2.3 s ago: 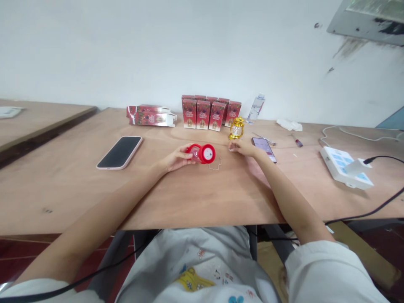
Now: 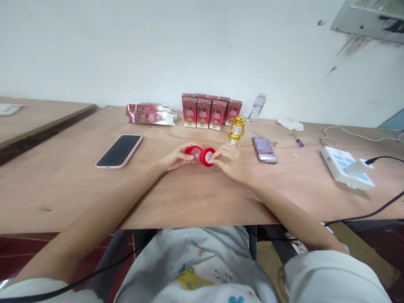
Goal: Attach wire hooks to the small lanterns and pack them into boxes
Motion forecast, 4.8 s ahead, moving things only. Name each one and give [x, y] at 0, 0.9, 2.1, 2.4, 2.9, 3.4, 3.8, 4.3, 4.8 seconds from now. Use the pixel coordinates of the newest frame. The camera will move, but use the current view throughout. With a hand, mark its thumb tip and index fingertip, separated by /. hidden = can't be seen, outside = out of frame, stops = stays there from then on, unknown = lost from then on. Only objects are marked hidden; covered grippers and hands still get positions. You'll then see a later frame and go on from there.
small red lantern: [200, 155] [200, 155] [183, 140] [198, 158] [201, 164] [203, 169] [204, 170] [204, 169] [209, 167]
left hand: [194, 159]/[200, 148] [195, 159]/[200, 148] [191, 140]/[185, 129] [208, 161]/[206, 147] [210, 168]/[209, 153] [211, 177]/[215, 165] [212, 179]/[215, 167] [211, 178]/[214, 167] [215, 176]/[213, 163]
right hand: [208, 160]/[211, 162] [212, 159]/[214, 162] [224, 143]/[226, 148] [227, 138]/[229, 145] [226, 139]/[230, 145] [222, 145]/[223, 149] [218, 148]/[220, 151] [217, 146]/[221, 151] [218, 143]/[221, 148]

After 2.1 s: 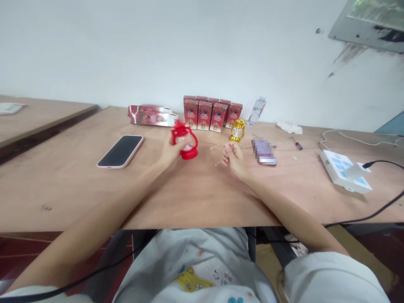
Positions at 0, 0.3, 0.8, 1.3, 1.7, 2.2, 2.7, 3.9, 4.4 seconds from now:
small red lantern: [185, 141] [199, 159] [202, 165] [204, 170] [206, 171] [206, 170] [210, 168] [216, 152] [216, 150]
left hand: [192, 141]/[187, 131] [209, 162]/[207, 148] [211, 169]/[210, 155] [212, 178]/[216, 166] [212, 180]/[216, 169] [212, 179]/[215, 168] [215, 178]/[213, 164] [180, 134]/[177, 121] [160, 121]/[161, 108]
right hand: [225, 145]/[227, 150] [227, 140]/[230, 147] [227, 141]/[230, 147] [223, 147]/[224, 151] [219, 150]/[221, 153] [219, 148]/[222, 153] [219, 145]/[222, 149] [210, 161]/[216, 145] [210, 162]/[221, 138]

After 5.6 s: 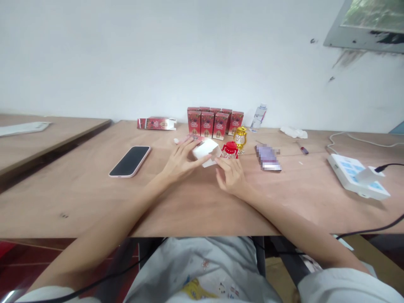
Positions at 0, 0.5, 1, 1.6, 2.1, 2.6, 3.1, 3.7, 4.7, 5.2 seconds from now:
red printed cardboard box: [198, 149] [197, 149] [196, 148] [192, 162] [192, 160] [194, 157] [195, 159] [190, 164] [193, 165] [194, 165]
left hand: [202, 161]/[206, 155] [199, 161]/[213, 159] [197, 163]/[213, 160] [207, 178]/[211, 164] [158, 139]/[145, 135] [169, 140]/[162, 127] [206, 176]/[207, 149] [205, 171]/[205, 164] [209, 178]/[210, 164] [210, 178]/[212, 165]
right hand: [218, 171]/[211, 160] [221, 164]/[215, 155] [218, 167]/[216, 152] [218, 166]/[218, 161] [221, 164]/[222, 159] [222, 163]/[223, 159] [219, 166]/[220, 161] [222, 164]/[213, 162] [210, 173]/[216, 168] [210, 173]/[215, 169]

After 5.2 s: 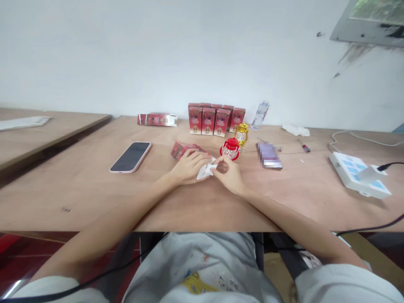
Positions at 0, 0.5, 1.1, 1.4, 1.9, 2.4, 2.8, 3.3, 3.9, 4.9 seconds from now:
small red lantern: [230, 151] [230, 151] [230, 151] [230, 151] [230, 151] [230, 151] [230, 151] [230, 151] [230, 153] [217, 122]
red printed cardboard box: [195, 161] [197, 160] [197, 162] [198, 162] [201, 164] [210, 156] [216, 146] [214, 148] [208, 153] [211, 160]
left hand: [211, 175]/[213, 161] [204, 170]/[210, 157] [204, 171]/[208, 159] [205, 172]/[209, 160] [208, 175]/[211, 161] [212, 178]/[218, 165] [211, 180]/[214, 164] [210, 173]/[208, 151] [208, 165]/[201, 136] [212, 169]/[208, 146]
right hand: [211, 169]/[216, 166] [210, 169]/[217, 165] [210, 169]/[217, 166] [210, 168]/[217, 166] [208, 172]/[215, 159] [205, 177]/[211, 151] [211, 171]/[213, 150] [210, 173]/[206, 157] [220, 163]/[214, 152] [220, 118]/[244, 79]

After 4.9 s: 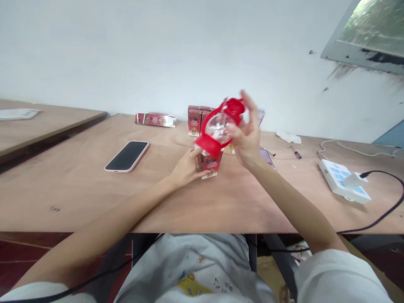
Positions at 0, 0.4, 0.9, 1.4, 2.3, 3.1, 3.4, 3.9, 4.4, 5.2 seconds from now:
small red lantern: [220, 126] [216, 133] [213, 138] [214, 146] hidden hidden hidden hidden hidden hidden
small gold lantern: [240, 139] [240, 139] [240, 139] [240, 139] [240, 139] [240, 139] [240, 139] [240, 139] [240, 139] [217, 142]
red printed cardboard box: [210, 162] [209, 162] [210, 162] [209, 162] [210, 162] [209, 161] [210, 158] [242, 105] [236, 119] [238, 117]
left hand: [211, 172]/[207, 149] [210, 172]/[205, 151] [210, 171]/[207, 149] [211, 172]/[203, 142] [209, 171]/[208, 147] [209, 171]/[199, 145] [205, 165]/[198, 151] [204, 170]/[200, 159] unknown
right hand: [222, 122]/[247, 89] [212, 131]/[228, 105] [209, 149]/[212, 121] [208, 149]/[212, 145] [212, 141]/[212, 126] [212, 157]/[204, 147] [208, 162]/[205, 147] [237, 107]/[251, 86] [232, 126]/[234, 117] [227, 136]/[219, 139]

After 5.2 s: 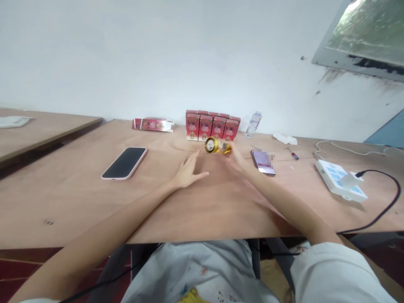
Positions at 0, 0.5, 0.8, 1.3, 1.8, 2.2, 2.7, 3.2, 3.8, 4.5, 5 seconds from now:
small gold lantern: [218, 146] [200, 168] [198, 166] [197, 165] [198, 164] [199, 164] [201, 167] [204, 170] [202, 166] [201, 165] [204, 169]
small white battery cover: hidden hidden [233, 156] [213, 177] [213, 177] [213, 177] [213, 177] [213, 177] [213, 177] [213, 177] hidden
tiny silver button battery: hidden hidden hidden [214, 166] [214, 167] [214, 168] [216, 162] [206, 173] hidden hidden hidden
tiny silver button battery: hidden hidden hidden hidden hidden hidden hidden hidden [219, 175] [221, 167] [207, 169]
left hand: [208, 172]/[201, 151] [205, 169]/[204, 161] [198, 166]/[202, 159] [197, 166]/[199, 159] [199, 167]/[201, 156] [200, 167]/[203, 157] [203, 169]/[200, 162] [207, 170]/[205, 164] [203, 166]/[201, 159] [203, 166]/[199, 160] [209, 169]/[205, 163]
right hand: [225, 139]/[218, 142] [223, 155]/[225, 147] [229, 156]/[230, 154] [219, 171]/[214, 165] [216, 168]/[214, 163] [215, 168]/[214, 168] [217, 164]/[215, 166] [208, 173]/[204, 177] [217, 165]/[212, 162] [219, 166]/[215, 163] [209, 170]/[208, 171]

